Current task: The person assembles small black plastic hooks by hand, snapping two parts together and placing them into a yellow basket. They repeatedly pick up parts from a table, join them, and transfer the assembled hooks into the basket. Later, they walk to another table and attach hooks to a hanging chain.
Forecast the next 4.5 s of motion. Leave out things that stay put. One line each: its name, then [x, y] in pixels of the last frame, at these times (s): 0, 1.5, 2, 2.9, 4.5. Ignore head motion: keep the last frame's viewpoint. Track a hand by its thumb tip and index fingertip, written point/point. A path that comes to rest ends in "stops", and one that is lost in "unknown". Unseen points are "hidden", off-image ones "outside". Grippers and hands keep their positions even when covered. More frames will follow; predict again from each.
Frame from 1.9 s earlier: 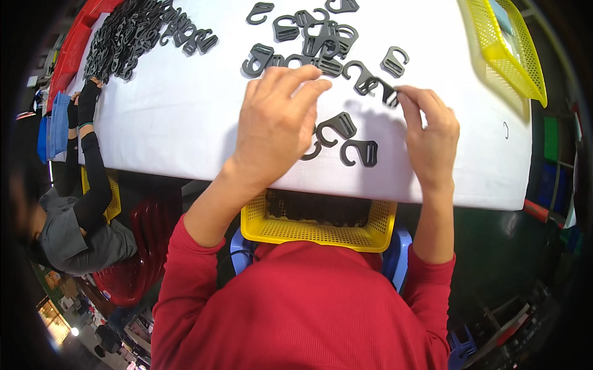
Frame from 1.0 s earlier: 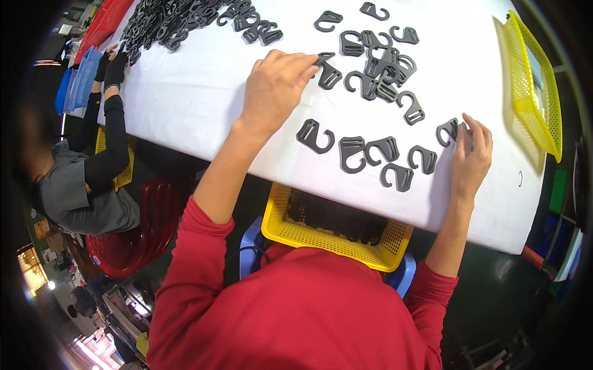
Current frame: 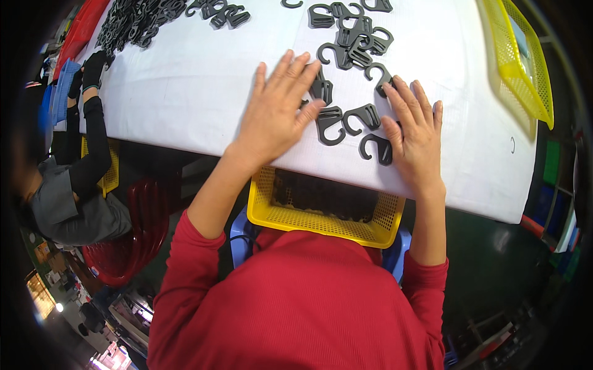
black plastic hook: [379, 79] [386, 176] stops
black plastic hook: [376, 4] [376, 4] [376, 4] [379, 8] [407, 71]
black plastic hook: hidden [368, 46] [348, 75] stops
left hand: [316, 102]/[315, 61] [348, 48]/[344, 38] [319, 27]/[310, 14] [292, 10]/[290, 3] [273, 100]/[281, 78]
right hand: [379, 118]/[387, 86] [408, 62]/[391, 44] [365, 35]/[363, 21] [391, 11]/[386, 4] [419, 138]/[430, 109]

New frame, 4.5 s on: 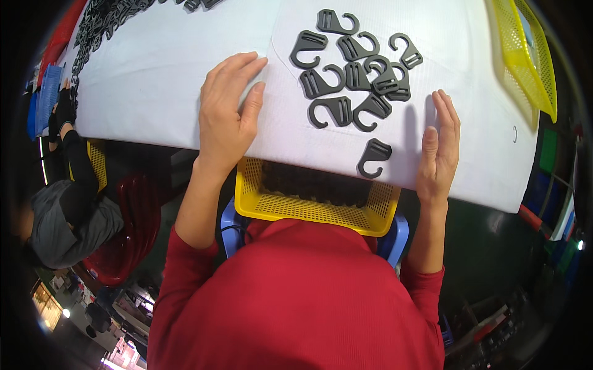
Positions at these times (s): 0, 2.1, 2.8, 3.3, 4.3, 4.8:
left hand: [254, 85]/[262, 61] [288, 170]/[292, 135] outside outside [331, 41]/[328, 17] [294, 73]/[290, 40]
right hand: [418, 126]/[431, 94] [302, 97]/[299, 56] [336, 189]/[337, 176] [332, 181]/[333, 173] [332, 98]/[321, 70] [366, 89]/[370, 67]

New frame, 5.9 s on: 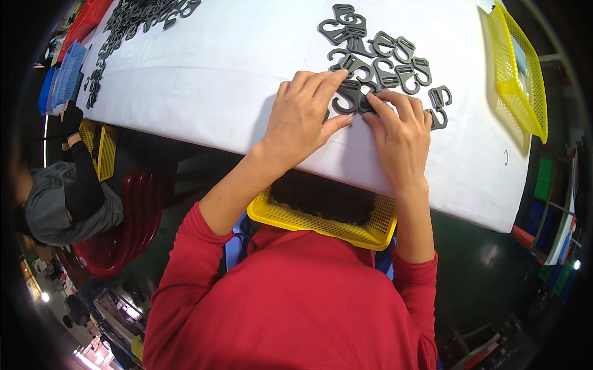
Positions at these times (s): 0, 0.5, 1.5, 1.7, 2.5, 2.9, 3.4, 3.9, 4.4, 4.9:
black plastic hook: hidden [347, 109] [341, 131] [341, 131] [341, 131] hidden hidden hidden hidden hidden
black plastic hook: hidden hidden hidden hidden hidden hidden hidden [363, 113] [366, 136] [367, 140]
left hand: [345, 118]/[343, 74] [339, 108]/[343, 95] [330, 59]/[335, 46] [333, 79]/[339, 65] [348, 96]/[369, 73] [367, 171]/[392, 151] [351, 211]/[373, 198] [345, 109]/[357, 85] [367, 129]/[375, 113] [388, 120]/[397, 105]
right hand: [368, 117]/[372, 98] [398, 130]/[397, 121] [393, 78]/[395, 71] [398, 85]/[396, 76] [389, 161]/[397, 133] [431, 143]/[434, 124] [390, 73]/[397, 46] [411, 124]/[414, 105] [389, 138]/[413, 109] [446, 122]/[448, 119]

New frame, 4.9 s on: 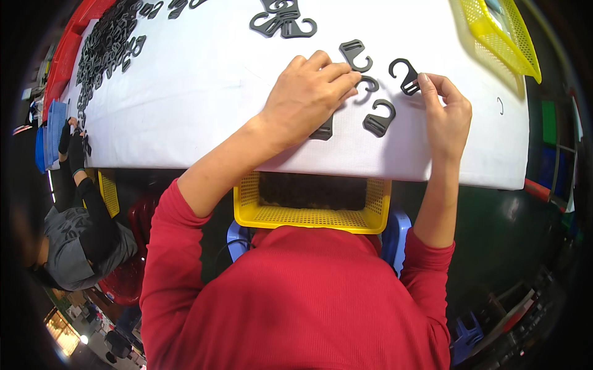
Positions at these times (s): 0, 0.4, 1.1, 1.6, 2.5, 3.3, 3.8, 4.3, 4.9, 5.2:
black plastic hook: hidden hidden hidden [351, 103] [362, 88] stops
black plastic hook: hidden hidden hidden hidden [344, 47] [353, 48] [357, 51] stops
black plastic hook: hidden hidden hidden hidden [262, 27] [263, 112] stops
black plastic hook: hidden hidden hidden hidden [301, 14] [301, 14] [334, 25] [310, 19] stops
left hand: [348, 97]/[353, 78] [307, 42]/[308, 34] [267, 13]/outside outside [259, 27]/[270, 17] [316, 11]/[321, 2] [338, 41]/[339, 26] [279, 14]/[277, 3] [315, 56]/[312, 37] [311, 50]/[298, 42]
right hand: [416, 82]/[420, 78] [365, 97]/[387, 51] [314, 214]/[296, 187] [339, 158]/[340, 135] [364, 99]/[360, 84] [360, 58]/[351, 39] [382, 35]/[376, 25] [364, 81]/[363, 65] [368, 58]/[368, 46] [342, 71]/[332, 67]

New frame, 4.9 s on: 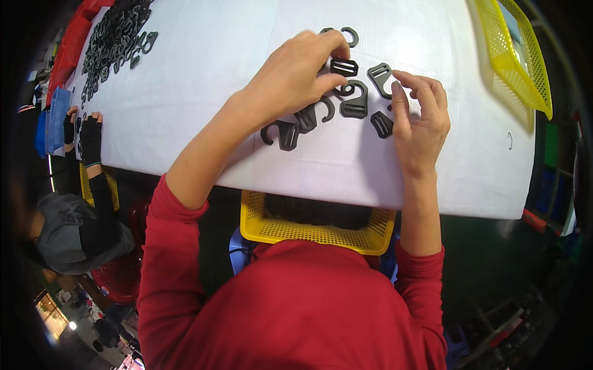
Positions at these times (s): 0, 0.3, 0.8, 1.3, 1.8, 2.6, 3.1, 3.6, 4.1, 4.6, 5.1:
black plastic hook: [344, 72] [341, 82] [347, 115] [337, 162] [338, 153] [341, 158] [344, 160] [340, 158] [337, 145] [337, 145] [213, 94]
left hand: [339, 79]/[338, 58] [339, 78]/[326, 66] [343, 121]/[326, 101] [336, 166]/[320, 145] [334, 154]/[328, 131] [341, 162]/[333, 137] [341, 159]/[337, 141] [338, 158]/[334, 138] [299, 140]/[304, 122] [333, 160]/[326, 129] [231, 107]/[198, 95]
right hand: [393, 88]/[394, 77] [367, 103]/[356, 96] [365, 121]/[352, 123] [359, 162]/[353, 161] [366, 156]/[350, 151] [362, 154]/[353, 154] [366, 156]/[355, 155] [364, 151]/[353, 153] [424, 158]/[420, 144] [412, 156]/[409, 145] [424, 158]/[421, 145]

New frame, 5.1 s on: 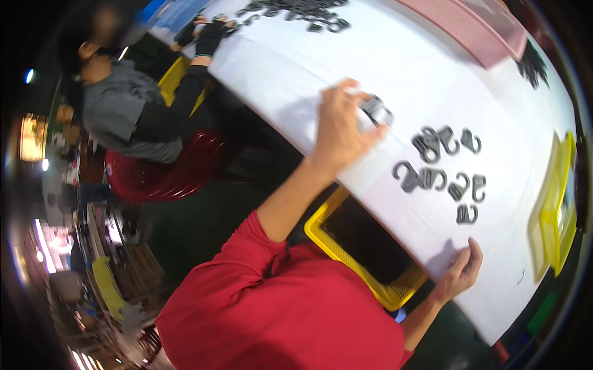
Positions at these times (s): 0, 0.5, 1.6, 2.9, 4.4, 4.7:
black plastic hook: [375, 110] [234, 62] hidden hidden hidden hidden
left hand: [376, 129]/[362, 101] [242, 63]/[225, 61] [370, 106]/[381, 98] [416, 193]/[428, 178] [399, 240]/[413, 220] [386, 225]/[399, 217]
right hand: [466, 250]/[468, 240] [467, 243]/[469, 234] [457, 228]/[459, 219] [437, 155]/[444, 146] [411, 239]/[424, 214] [413, 255]/[416, 238]

